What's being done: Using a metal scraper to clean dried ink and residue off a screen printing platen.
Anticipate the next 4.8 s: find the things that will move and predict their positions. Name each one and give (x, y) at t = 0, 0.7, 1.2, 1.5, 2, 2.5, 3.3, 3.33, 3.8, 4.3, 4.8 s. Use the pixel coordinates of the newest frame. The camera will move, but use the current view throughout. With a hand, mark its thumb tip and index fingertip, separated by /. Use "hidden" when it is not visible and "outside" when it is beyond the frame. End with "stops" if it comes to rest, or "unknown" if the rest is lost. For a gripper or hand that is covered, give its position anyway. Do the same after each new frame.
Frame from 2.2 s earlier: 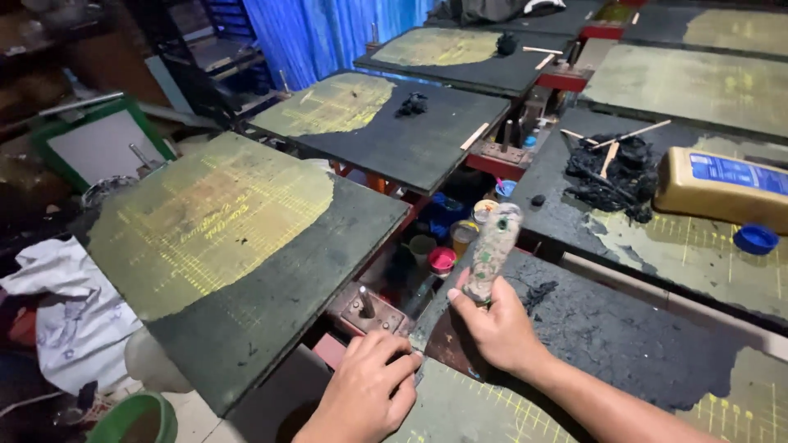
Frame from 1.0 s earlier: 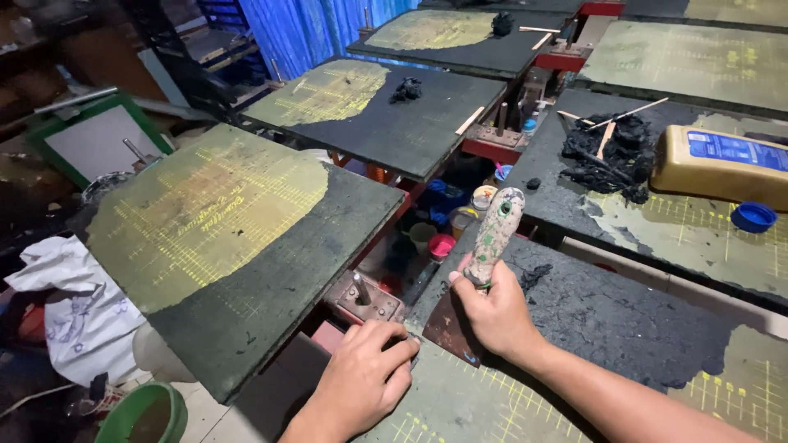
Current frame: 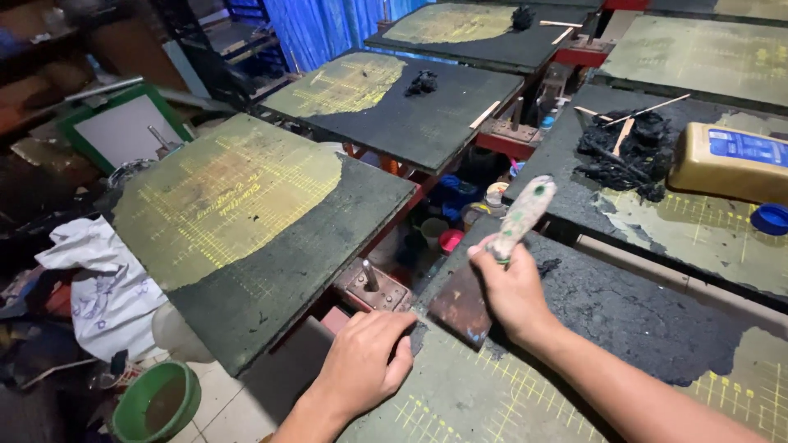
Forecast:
metal scraper with paint-crusted handle: (494, 258) (501, 249) (510, 243) (490, 264) (503, 272) (496, 274) (501, 263) (501, 259) (489, 262) stops
left hand: (405, 342)/(414, 318) (422, 348)/(427, 336) (418, 349)/(429, 334) (419, 348)/(422, 334) (407, 341)/(416, 307) (409, 348)/(422, 314) (405, 343)/(417, 309) (405, 343)/(417, 309) (406, 341)/(416, 311) stops
right hand: (472, 250)/(478, 251) (478, 242)/(480, 233) (478, 245)/(496, 233) (469, 284)/(459, 276) (473, 287)/(489, 279) (472, 285)/(476, 283) (473, 274)/(470, 245) (474, 274)/(469, 247) (461, 275)/(444, 258) stops

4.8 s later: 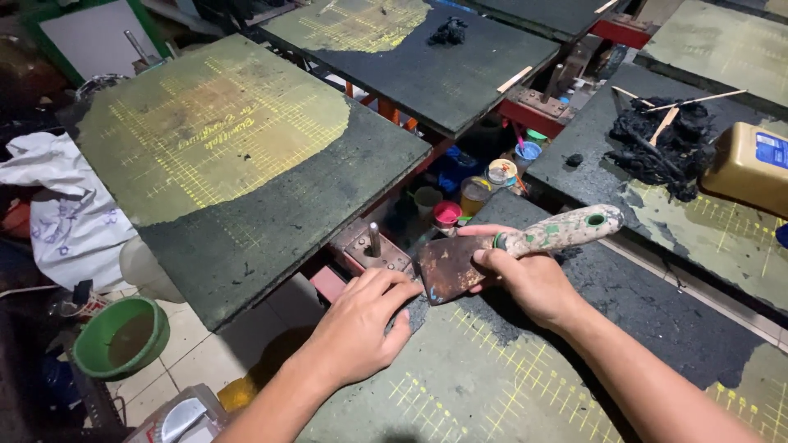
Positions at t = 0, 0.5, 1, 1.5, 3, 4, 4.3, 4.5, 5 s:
metal scraper with paint-crusted handle: (508, 245) (507, 246) (505, 248) (509, 251) (510, 249) (507, 254) (504, 257) (501, 257) (496, 259)
left hand: (403, 314)/(419, 291) (404, 317)/(419, 294) (404, 317)/(418, 295) (405, 312)/(421, 279) (400, 314)/(413, 296) (402, 314)/(413, 292) (403, 316)/(411, 297) (406, 318)/(415, 296) (397, 305)/(410, 275)
right hand: (477, 254)/(457, 236) (477, 255)/(456, 238) (472, 257)/(453, 239) (483, 260)/(470, 262) (488, 254)/(473, 263) (478, 261)/(467, 265) (478, 261)/(463, 267) (475, 262)/(459, 270) (467, 267)/(456, 256)

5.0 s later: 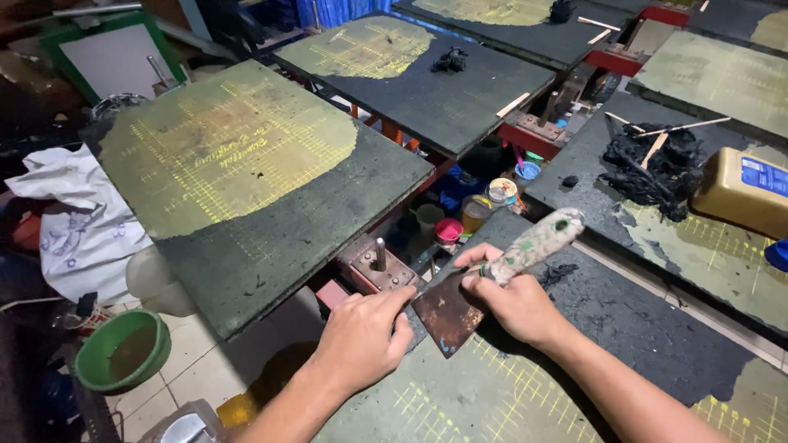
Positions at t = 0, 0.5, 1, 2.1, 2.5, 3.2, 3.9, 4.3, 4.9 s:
metal scraper with paint-crusted handle: (495, 273) (498, 264) (497, 260) (499, 260) (501, 261) (495, 260) (493, 264) (511, 245) (532, 229)
left hand: (401, 317)/(413, 288) (401, 320)/(411, 295) (404, 321)/(410, 297) (425, 340)/(433, 322) (425, 338)/(429, 311) (424, 343)/(436, 311) (417, 336)/(429, 318) (414, 326)/(417, 286) (419, 328)/(417, 315)
right hand: (468, 281)/(457, 271) (475, 267)/(471, 273) (471, 264)/(464, 269) (485, 243)/(466, 251) (492, 237)/(479, 256) (466, 260)/(465, 264) (459, 271)/(458, 271) (483, 245)/(482, 251) (513, 225)/(488, 237)

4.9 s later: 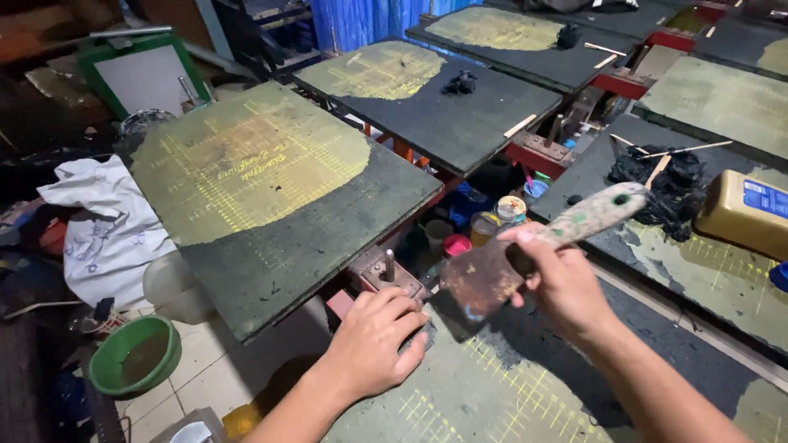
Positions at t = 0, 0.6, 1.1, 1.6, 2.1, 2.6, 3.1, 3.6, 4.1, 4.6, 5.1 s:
metal scraper with paint-crusted handle: (536, 244) (496, 257) (488, 256) (483, 256) (488, 254) (490, 253) (495, 260) (489, 260) (496, 259) (486, 270) (486, 270)
left hand: (425, 336)/(424, 324) (409, 316)/(416, 307) (408, 316)/(419, 308) (402, 320)/(419, 310) (410, 322)/(417, 299) (419, 341)/(427, 319) (422, 347)/(429, 320) (425, 347)/(430, 317) (420, 349)/(419, 314) stops
right hand: (517, 239)/(493, 251) (471, 247)/(479, 260) (464, 242)/(474, 266) (457, 246)/(466, 269) (468, 244)/(455, 261) (473, 239)/(455, 262) (470, 246)/(455, 273) (465, 261)/(461, 272) (471, 257)/(475, 273) (460, 266)/(462, 283) (459, 264)/(470, 284)

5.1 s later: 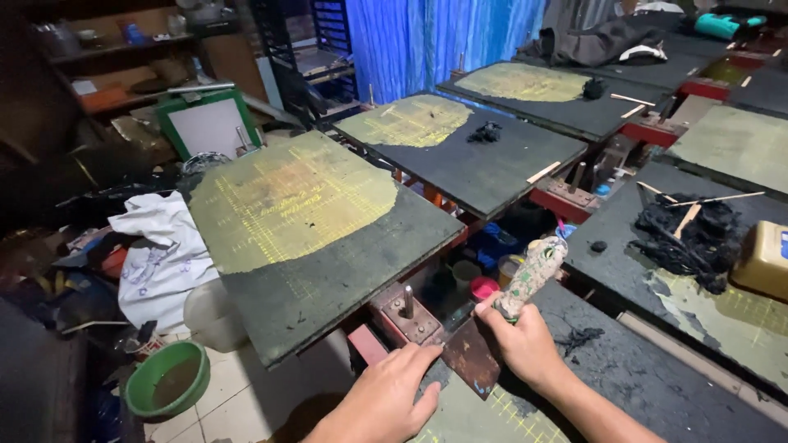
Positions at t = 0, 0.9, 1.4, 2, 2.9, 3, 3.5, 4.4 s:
metal scraper with paint-crusted handle: (505, 310) (508, 307) (502, 307) (508, 307) (513, 299) (514, 301) (569, 326) (542, 344)
left hand: (439, 385)/(441, 350) (438, 383)/(434, 347) (438, 385)/(434, 350) (439, 383)/(430, 334) (447, 389)/(447, 356) (447, 392)/(450, 374) (423, 355)/(437, 345) (430, 366)/(447, 363)
right hand: (478, 303)/(489, 324) (488, 300)/(484, 309) (475, 304)/(513, 333) (484, 300)/(480, 309) (486, 298)/(486, 310) (488, 302)/(486, 308) (559, 308)/(532, 316) (532, 338)/(522, 318)

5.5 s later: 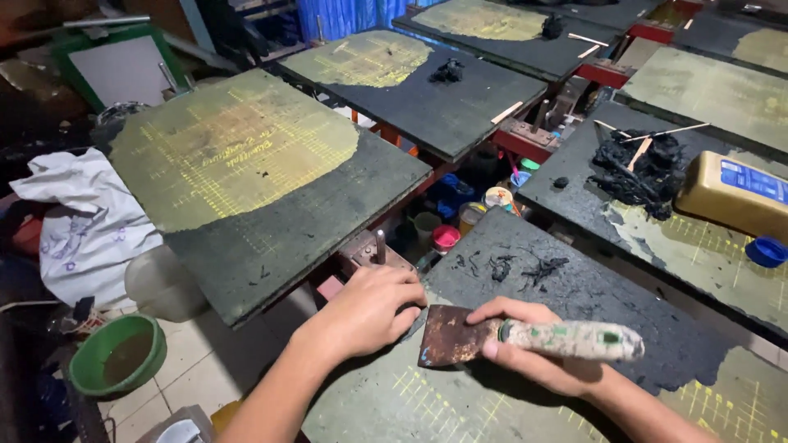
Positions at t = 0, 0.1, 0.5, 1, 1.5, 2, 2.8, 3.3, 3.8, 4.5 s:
metal scraper with paint-crusted handle: (512, 335) (511, 338) (514, 334) (514, 337) (507, 342) (506, 357) (503, 342) (504, 352) (501, 350) (510, 347)
left hand: (418, 311)/(420, 309) (417, 306)/(424, 307) (406, 322)/(419, 295) (406, 330)/(426, 299) (404, 329)/(428, 298) (402, 330)/(429, 299) (403, 329)/(429, 300) (402, 332)/(428, 301) (398, 334)/(428, 301) (400, 332)/(420, 291)
right hand: (485, 345)/(469, 326) (482, 350)/(471, 328) (484, 342)/(464, 323) (484, 343)/(471, 328) (472, 344)/(465, 330) (468, 366)/(463, 339) (469, 348)/(460, 330) (467, 355)/(462, 338) (465, 355)/(457, 335) (476, 349)/(472, 336)

